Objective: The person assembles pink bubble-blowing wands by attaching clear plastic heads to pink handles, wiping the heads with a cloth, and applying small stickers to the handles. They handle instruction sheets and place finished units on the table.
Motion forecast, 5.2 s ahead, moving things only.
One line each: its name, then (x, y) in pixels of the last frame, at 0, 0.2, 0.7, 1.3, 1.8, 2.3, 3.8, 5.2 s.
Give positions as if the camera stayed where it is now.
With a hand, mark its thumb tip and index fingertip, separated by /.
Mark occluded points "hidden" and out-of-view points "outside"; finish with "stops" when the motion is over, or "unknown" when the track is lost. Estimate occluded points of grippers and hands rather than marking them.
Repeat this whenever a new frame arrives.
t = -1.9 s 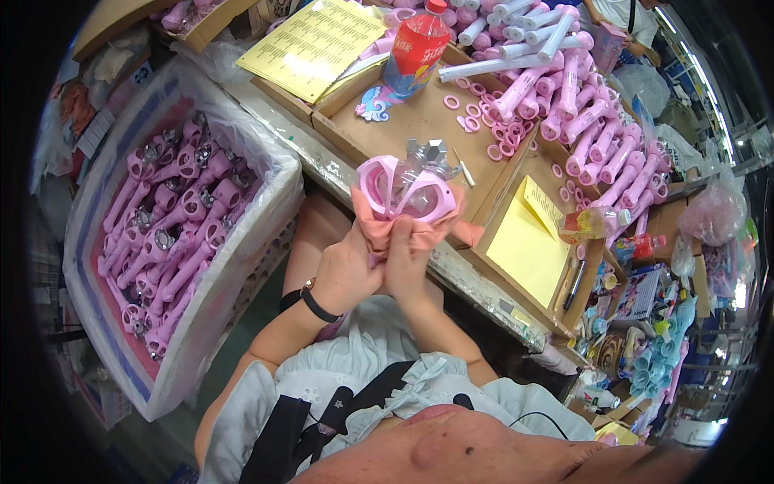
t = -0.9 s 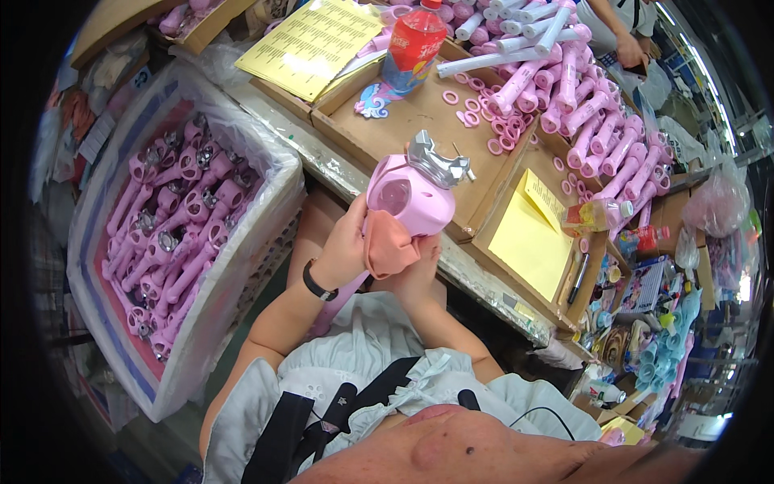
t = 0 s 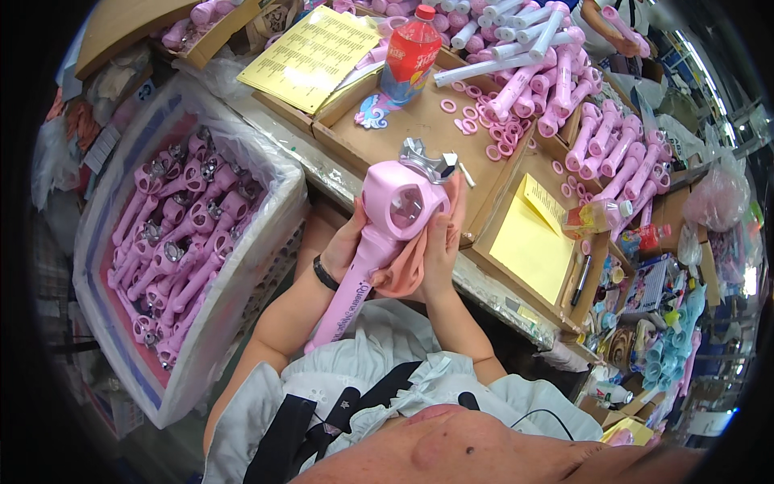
pink bubble wand with silver crown: (375, 248) (380, 248) (382, 259) (373, 249) (367, 256) (306, 206) (338, 208) (338, 220)
orange wiping cloth: (409, 264) (412, 249) (438, 262) (415, 247) (427, 251) (422, 154) stops
left hand: (354, 199)/(411, 205) (382, 228)/(380, 185) (388, 259)/(398, 208) (365, 216)/(389, 211) (352, 224)/(385, 220) (252, 180)/(326, 178) (272, 184)/(350, 159) (267, 209)/(339, 173)
right hand: (438, 214)/(459, 181) (431, 211)/(474, 179) (461, 203)/(427, 181) (379, 240)/(456, 198) (454, 187)/(426, 170) (411, 213)/(430, 171) (347, 312)/(360, 271) (353, 314)/(361, 272)

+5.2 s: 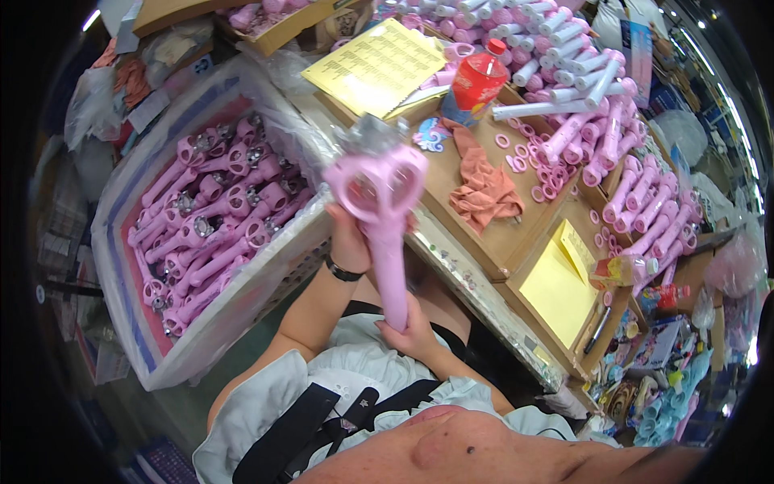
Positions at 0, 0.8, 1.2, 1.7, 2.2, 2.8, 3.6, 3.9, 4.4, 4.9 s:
pink bubble wand with silver crown: (385, 234) (380, 235) (392, 244) (390, 251) (393, 254) (385, 241) (394, 252) (397, 252) (392, 246) (377, 208)
small white craft knife: (516, 218) (530, 212) (438, 256) (448, 251) (447, 256) (434, 253) (446, 254) (447, 258) (447, 260) (499, 214)
left hand: (322, 210)/(395, 189) (354, 181)/(400, 188) (372, 190)/(415, 198) (418, 242)/(391, 177) (424, 251)/(396, 178) (392, 225)/(401, 191) (422, 260)/(394, 179) (422, 260)/(394, 180) (415, 250)/(392, 183) (321, 162)/(367, 140)
right hand: (377, 326)/(393, 287) (538, 213)/(541, 210) (457, 269)/(461, 258) (456, 264)/(462, 255) (457, 267)/(459, 266) (440, 267)/(447, 266) (463, 255)/(453, 273) (456, 261)/(454, 270) (471, 263)/(465, 278) (379, 323)/(388, 290)

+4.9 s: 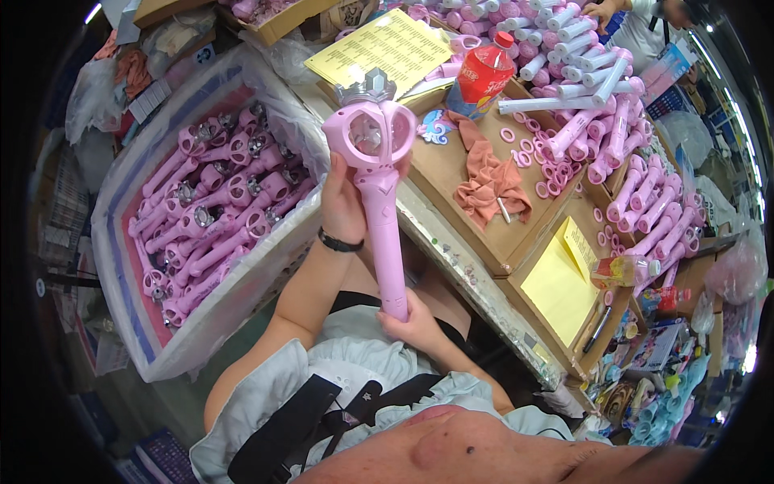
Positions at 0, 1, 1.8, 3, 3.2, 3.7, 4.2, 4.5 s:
pink bubble wand with silver crown: (379, 200) (361, 198) (370, 220) (377, 221) stops
left hand: (323, 153)/(370, 130) (296, 171)/(369, 152) (313, 188)/(369, 169) (323, 187)/(374, 170) stops
right hand: (379, 316)/(388, 283) (396, 324)/(403, 294) (563, 241)/(573, 226) (571, 234)/(573, 230) stops

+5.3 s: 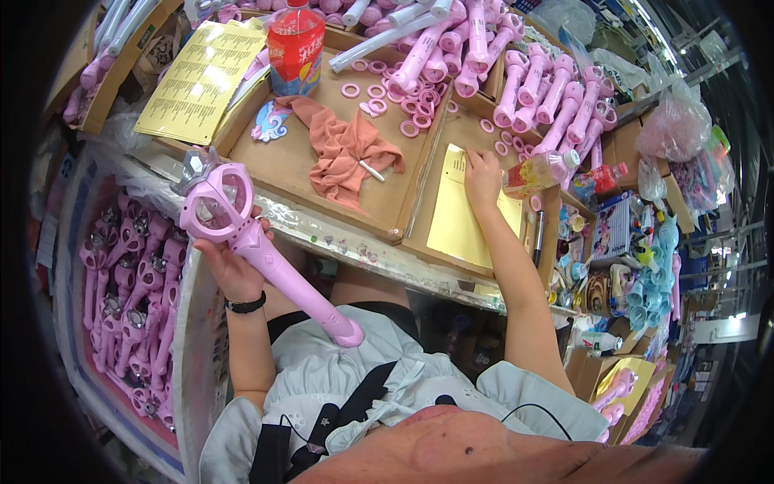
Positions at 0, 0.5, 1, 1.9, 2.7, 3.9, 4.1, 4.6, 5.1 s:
pink bubble wand with silver crown: (255, 247) (256, 249) (257, 249) (257, 248) (258, 249) (286, 161) (288, 154) stops
left hand: (192, 247)/(230, 200) (193, 247)/(231, 201) (193, 248)/(231, 202) (194, 248)/(232, 202) (194, 248)/(232, 201) (335, 153)/(312, 94) (346, 163)/(349, 102) (447, 193)/(457, 164) (439, 194)/(437, 174)

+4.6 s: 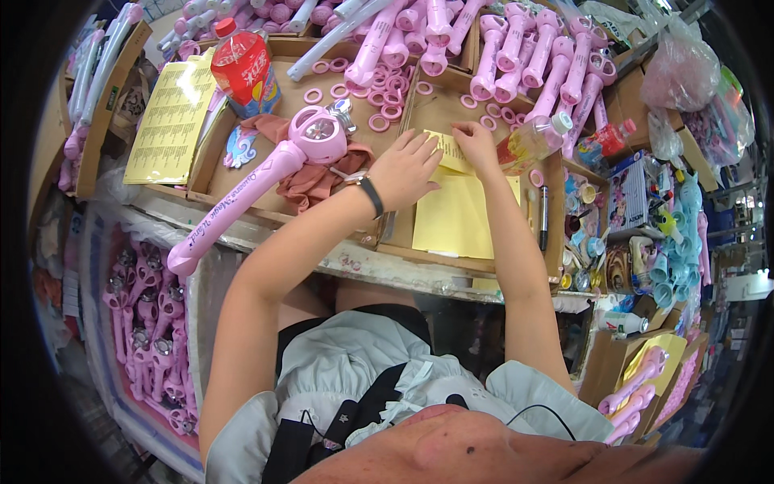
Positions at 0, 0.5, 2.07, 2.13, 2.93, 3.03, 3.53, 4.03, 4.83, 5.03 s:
left hand: (431, 184)/(436, 151) (427, 185)/(420, 164) (430, 136)/(423, 134) stops

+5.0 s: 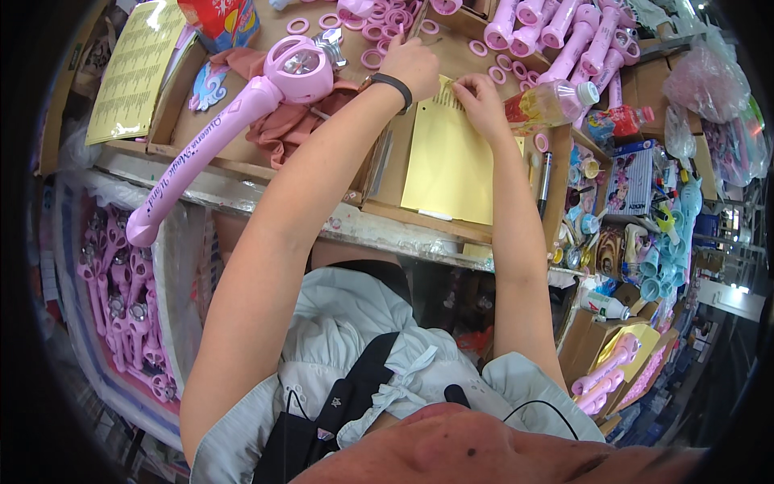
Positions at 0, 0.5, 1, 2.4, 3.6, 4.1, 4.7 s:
left hand: (429, 77)/(421, 75) (435, 70)/(425, 74) (435, 73)/(429, 73) (438, 70)/(428, 70) (444, 63)/(446, 57) (451, 66)/(447, 61) (442, 64)/(442, 62)
right hand: (454, 87)/(458, 85) (456, 82)/(458, 90) (458, 81)/(457, 87) (459, 85)/(459, 83) (465, 81)/(463, 79) (468, 81)/(468, 71) (461, 81)/(463, 73)

